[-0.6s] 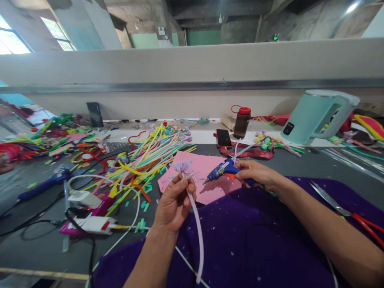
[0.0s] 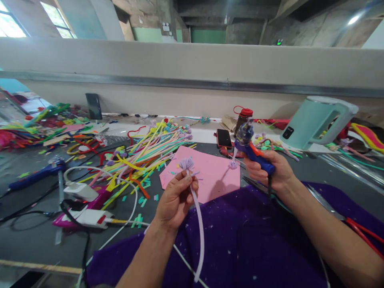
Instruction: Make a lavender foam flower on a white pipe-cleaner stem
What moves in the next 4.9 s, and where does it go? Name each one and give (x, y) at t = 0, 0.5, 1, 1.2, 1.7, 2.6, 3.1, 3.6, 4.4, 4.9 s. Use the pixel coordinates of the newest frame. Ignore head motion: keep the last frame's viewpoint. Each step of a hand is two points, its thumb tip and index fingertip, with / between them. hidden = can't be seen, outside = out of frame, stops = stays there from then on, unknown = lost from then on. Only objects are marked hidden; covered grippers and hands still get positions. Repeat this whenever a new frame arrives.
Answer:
blue hot glue gun: (247, 144) (246, 145) (230, 155) (228, 154) (226, 155) (241, 167) (233, 185) (229, 188) (226, 188) (225, 188)
right hand: (258, 154)/(243, 156) (249, 154)/(243, 155) (237, 169)/(232, 163) (236, 175)/(228, 162) (233, 168)/(229, 164) (238, 187)/(230, 187) (230, 207)/(224, 200) (228, 206)/(220, 183) (226, 204)/(220, 188) (225, 205)/(219, 190)

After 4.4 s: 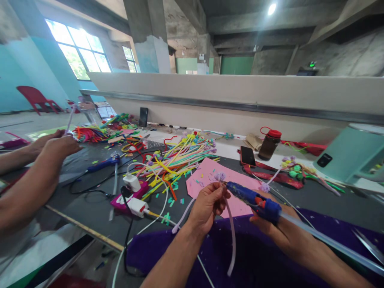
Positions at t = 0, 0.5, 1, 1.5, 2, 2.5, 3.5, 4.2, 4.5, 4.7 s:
lavender flower on pipe-cleaner stem: (227, 204) (227, 204) (226, 204) (225, 204) (225, 204) (225, 205) (232, 210) (238, 220) (240, 225) (240, 226)
blue hot glue gun: (256, 202) (255, 202) (257, 202) (256, 202) (256, 201) (260, 201) (245, 194) stops
left hand: (225, 188)/(224, 191) (225, 188)/(224, 192) (225, 187)/(223, 193) (226, 188)/(224, 193) (225, 188)/(225, 193) (226, 188)/(225, 193) (236, 199)/(235, 201) (245, 210)/(247, 218) (247, 218)/(250, 229) (248, 221)/(250, 231)
right hand: (254, 218)/(248, 202) (254, 218)/(247, 203) (255, 219)/(247, 203) (255, 218)/(246, 198) (255, 218)/(249, 204) (258, 216)/(251, 205) (253, 202)/(249, 197) (266, 206)/(261, 209) (265, 210)/(261, 213) (264, 213)/(260, 217)

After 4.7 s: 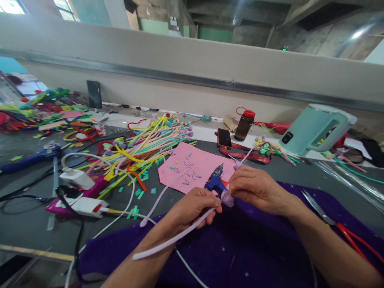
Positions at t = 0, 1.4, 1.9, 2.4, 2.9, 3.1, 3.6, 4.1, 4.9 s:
lavender flower on pipe-cleaner stem: (212, 210) (209, 209) (207, 199) (211, 199) (211, 200) (211, 200) (211, 200) (208, 192) (202, 188)
left hand: (220, 203)/(222, 213) (218, 201)/(221, 211) (214, 184)/(216, 192) (216, 188)/(214, 195) (217, 190)/(216, 197) (217, 190)/(217, 198) (217, 189)/(216, 197) (207, 181)/(211, 184) (203, 178)/(205, 180)
right hand: (234, 194)/(231, 198) (231, 193)/(229, 197) (236, 177)/(230, 174) (224, 186)/(225, 186) (226, 184)/(227, 191) (226, 183)/(227, 190) (227, 183)/(228, 190) (208, 200)/(207, 209) (206, 218)/(208, 225)

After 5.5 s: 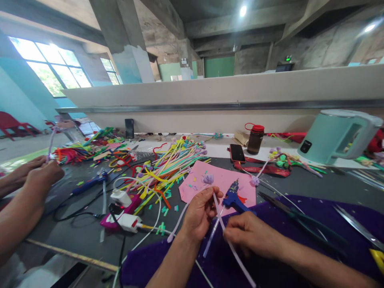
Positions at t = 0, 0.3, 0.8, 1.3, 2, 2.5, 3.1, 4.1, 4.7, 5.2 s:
lavender flower on pipe-cleaner stem: (216, 202) (225, 206) (226, 206) (210, 202) (190, 203) (190, 207) (190, 208) (215, 207) stops
left hand: (214, 190)/(218, 191) (224, 195)/(230, 198) (225, 195)/(227, 196) (209, 186)/(209, 187) (188, 181)/(188, 181) (187, 181)/(188, 181) (189, 183)/(191, 181) (221, 193)/(222, 195) (219, 191)/(221, 201) (220, 192)/(223, 201)
right hand: (227, 236)/(233, 248) (225, 214)/(228, 224) (226, 212)/(230, 219) (230, 253)/(237, 262) (238, 260)/(240, 269) (224, 201)/(222, 204) (205, 200)/(203, 199) (226, 197)/(228, 200) (224, 196)/(224, 199) (225, 194)/(226, 199)

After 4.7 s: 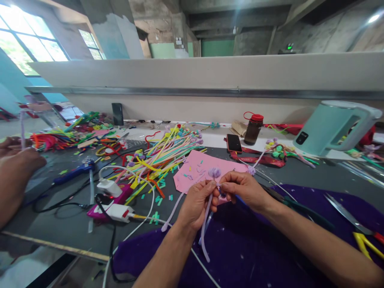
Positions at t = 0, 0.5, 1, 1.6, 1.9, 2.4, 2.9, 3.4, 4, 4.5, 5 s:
lavender flower on pipe-cleaner stem: (210, 198) (211, 198) (201, 200) (214, 199) (224, 197) (221, 197) (219, 197) (219, 199) (210, 203) (212, 202) (223, 201)
small lavender petal piece: (219, 188) (219, 184) (218, 188) (235, 172) (232, 180) (230, 180) (230, 179) (235, 173) (233, 177) (230, 183) (237, 179)
left hand: (216, 182)/(218, 192) (217, 182)/(219, 192) (210, 183)/(209, 186) (221, 191)/(221, 197) (228, 195)/(230, 201) (225, 193)/(225, 202) (224, 188)/(222, 198) (226, 190)/(225, 198) (216, 192)/(210, 195) (219, 187)/(209, 191) (227, 183)/(221, 191)
right hand: (221, 186)/(221, 189) (222, 184)/(223, 189) (223, 185)/(224, 190) (243, 175)/(241, 177) (239, 177)/(235, 180) (236, 177)/(233, 180) (237, 178)/(233, 180) (242, 170)/(240, 173) (237, 174)/(239, 180) (234, 180)/(235, 184) (241, 177)/(243, 181)

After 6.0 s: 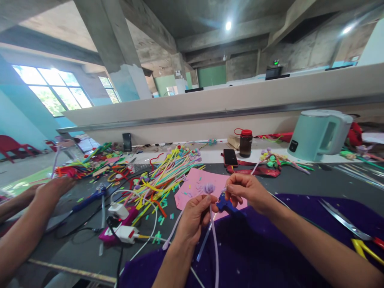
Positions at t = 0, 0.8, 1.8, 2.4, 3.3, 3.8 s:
lavender flower on pipe-cleaner stem: (212, 214) (214, 216) (208, 205) (211, 214) (198, 216) (203, 222)
small lavender petal piece: (224, 190) (214, 202) (209, 200) (215, 198) hidden hidden
left hand: (211, 196)/(216, 200) (213, 201)/(214, 203) (210, 203)/(208, 202) (206, 200)/(206, 202) (194, 198)/(198, 199) (204, 202)/(209, 206)
right hand: (227, 188)/(229, 191) (218, 202)/(218, 206) (213, 203)/(216, 204) (221, 203)/(221, 205) (210, 200)/(206, 202) (236, 213)/(234, 217)

